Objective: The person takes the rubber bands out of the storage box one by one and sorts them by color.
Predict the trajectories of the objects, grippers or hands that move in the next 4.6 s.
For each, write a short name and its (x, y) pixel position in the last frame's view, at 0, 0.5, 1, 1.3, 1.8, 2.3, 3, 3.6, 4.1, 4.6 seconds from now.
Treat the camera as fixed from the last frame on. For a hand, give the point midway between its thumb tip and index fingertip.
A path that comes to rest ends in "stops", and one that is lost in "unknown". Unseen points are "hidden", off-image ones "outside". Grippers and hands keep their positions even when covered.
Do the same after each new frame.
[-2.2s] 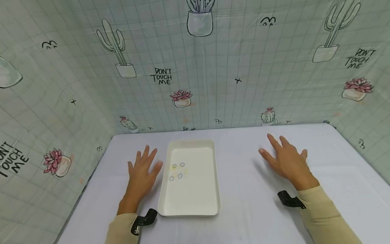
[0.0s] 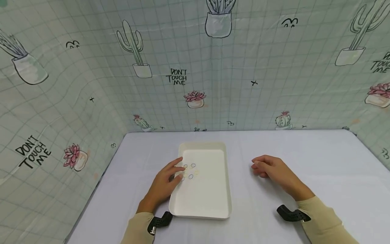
right hand: (254, 161) (237, 155) (225, 149) (219, 146) (206, 147) (196, 153) (193, 160) stops

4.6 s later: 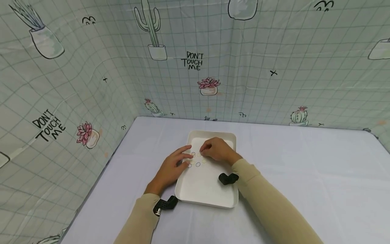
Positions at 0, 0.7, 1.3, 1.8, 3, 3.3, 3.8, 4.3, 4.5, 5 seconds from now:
small blue rubber band: (201, 153) (202, 149) (211, 144) (222, 144) (246, 148) (249, 149) (249, 152) (254, 153) stops
right hand: (203, 152) (204, 147) (211, 142) (222, 142) (247, 145) (249, 147) (250, 151) (256, 151) stops

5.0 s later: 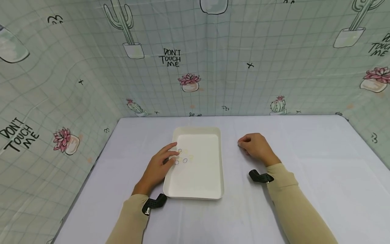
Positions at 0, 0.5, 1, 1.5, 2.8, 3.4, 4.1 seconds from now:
right hand: (240, 144) (240, 140) (240, 137) (232, 137) (203, 135) (187, 142) (181, 146)

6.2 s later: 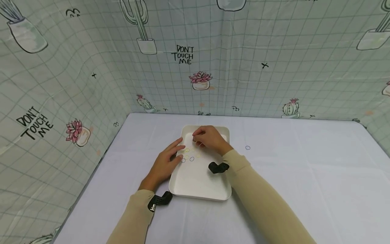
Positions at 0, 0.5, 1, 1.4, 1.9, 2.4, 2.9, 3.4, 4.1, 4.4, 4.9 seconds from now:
small blue rubber band: (194, 140) (198, 136) (210, 135) (223, 139) (236, 142) (251, 143) (260, 142) (261, 146) stops
right hand: (195, 137) (199, 134) (212, 134) (224, 136) (237, 140) (252, 141) (261, 139) (261, 144) stops

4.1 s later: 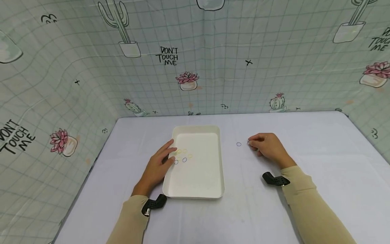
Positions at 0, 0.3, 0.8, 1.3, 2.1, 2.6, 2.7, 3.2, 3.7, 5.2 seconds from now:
right hand: (249, 142) (249, 142) (250, 141) (250, 142) (247, 141) (250, 140) (250, 139) (250, 136) (246, 136) (244, 136)

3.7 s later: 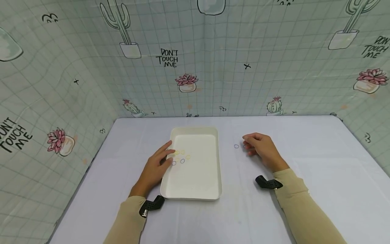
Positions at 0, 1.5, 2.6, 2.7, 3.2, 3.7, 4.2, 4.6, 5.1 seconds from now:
right hand: (244, 138) (242, 138) (217, 137) (216, 137) (204, 140) (197, 143) (189, 148) (183, 150) (184, 155)

